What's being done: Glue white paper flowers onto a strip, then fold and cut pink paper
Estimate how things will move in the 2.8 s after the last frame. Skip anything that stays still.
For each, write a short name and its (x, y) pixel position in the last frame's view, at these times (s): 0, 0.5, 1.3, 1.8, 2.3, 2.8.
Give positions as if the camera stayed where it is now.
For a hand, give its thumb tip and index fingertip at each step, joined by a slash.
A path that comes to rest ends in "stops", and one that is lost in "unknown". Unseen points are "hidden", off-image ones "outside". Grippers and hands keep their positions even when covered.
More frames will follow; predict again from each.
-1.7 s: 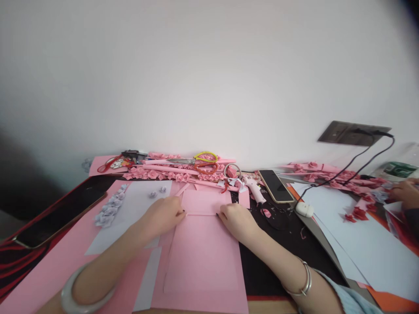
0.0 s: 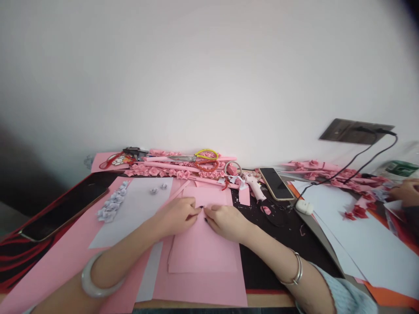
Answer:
left hand: (199, 213)/(196, 221) (186, 211)/(184, 215) (197, 200)/(207, 203) (198, 198)/(212, 211) (198, 198)/(212, 209) (200, 204)/(209, 204)
right hand: (208, 217)/(208, 215) (223, 214)/(227, 220) (218, 210)/(220, 211) (203, 210)/(204, 208) (209, 207)/(209, 208) (231, 189)/(231, 193)

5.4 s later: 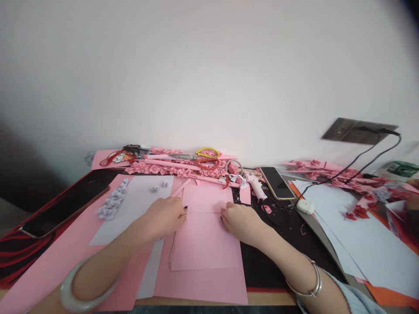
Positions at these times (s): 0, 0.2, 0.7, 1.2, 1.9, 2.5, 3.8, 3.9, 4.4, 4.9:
pink paper sheet with folded edge: (204, 239) (205, 240) (205, 235) (205, 233) (207, 235) (206, 236) (206, 236) (206, 230) (206, 228) (204, 232)
left hand: (187, 210)/(180, 220) (182, 211)/(174, 222) (182, 206)/(183, 209) (182, 206)/(181, 215) (195, 211)/(187, 220) (181, 207)/(179, 216) (190, 211)/(183, 221) (190, 210)/(185, 219) (185, 204)/(188, 212) (197, 217)/(192, 225)
right hand: (224, 214)/(226, 219) (224, 210)/(222, 215) (226, 209)/(221, 209) (227, 208)/(222, 209) (215, 217)/(213, 215) (221, 210)/(219, 209) (224, 211)/(223, 216) (227, 208)/(224, 211) (227, 207)/(224, 210) (213, 219)/(210, 216)

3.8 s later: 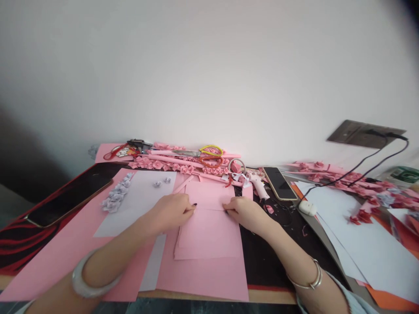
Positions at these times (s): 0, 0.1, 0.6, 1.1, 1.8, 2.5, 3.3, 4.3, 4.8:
pink paper sheet with folded edge: (209, 233) (209, 226) (209, 225) (207, 228) (208, 225) (210, 226) (210, 220) (210, 206) (208, 206)
left hand: (194, 207)/(187, 217) (193, 206)/(188, 215) (189, 201)/(192, 208) (200, 214)/(195, 221) (190, 204)/(189, 210) (190, 208)/(187, 217) unknown
right hand: (228, 209)/(226, 213) (230, 206)/(227, 209) (230, 205)/(227, 208) (216, 217)/(212, 213) (227, 208)/(224, 207) (231, 211)/(231, 217) (229, 206)/(226, 205) (231, 195)/(232, 197) (226, 194)/(227, 198)

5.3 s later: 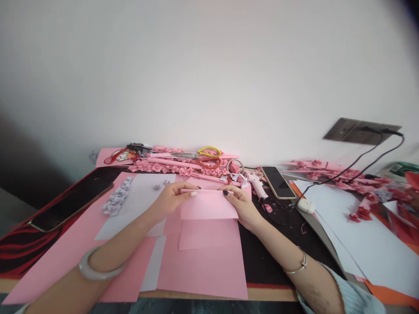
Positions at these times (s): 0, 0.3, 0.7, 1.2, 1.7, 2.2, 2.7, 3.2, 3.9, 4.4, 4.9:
pink paper sheet with folded edge: (209, 205) (209, 205) (210, 207) (207, 204) (208, 215) (208, 220) (206, 224) stops
left hand: (197, 193)/(198, 190) (195, 193)/(198, 188) (196, 199)/(199, 194) (195, 194)/(198, 188) (194, 202)/(193, 209) (194, 207)/(195, 214) (205, 214)/(201, 223) (191, 211)/(180, 224) (187, 203)/(187, 212) (202, 213)/(195, 221) (193, 209)/(187, 218)
right hand: (225, 192)/(220, 191) (226, 192)/(221, 189) (227, 193)/(221, 192) (224, 195)/(218, 192) (223, 203)/(226, 210) (225, 207)/(220, 213) (213, 217)/(213, 218) (226, 214)/(227, 219) (226, 208)/(223, 212) (213, 217)/(211, 215) (224, 210)/(220, 212)

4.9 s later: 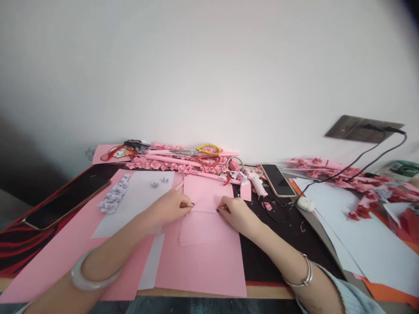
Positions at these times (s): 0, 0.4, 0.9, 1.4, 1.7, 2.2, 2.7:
pink paper sheet with folded edge: (205, 221) (205, 218) (204, 217) (205, 218) (206, 217) (207, 212) (203, 206)
left hand: (192, 207)/(186, 216) (189, 208)/(186, 211) (183, 209)/(177, 217) (194, 210)/(185, 221) (190, 208)/(184, 218) (196, 209)/(195, 212) (194, 210)/(205, 208)
right hand: (224, 208)/(220, 210) (227, 210)/(221, 210) (227, 212)/(222, 219) (219, 216)/(215, 217) (226, 210)/(224, 213) (224, 206)/(218, 203) (245, 182)/(242, 179)

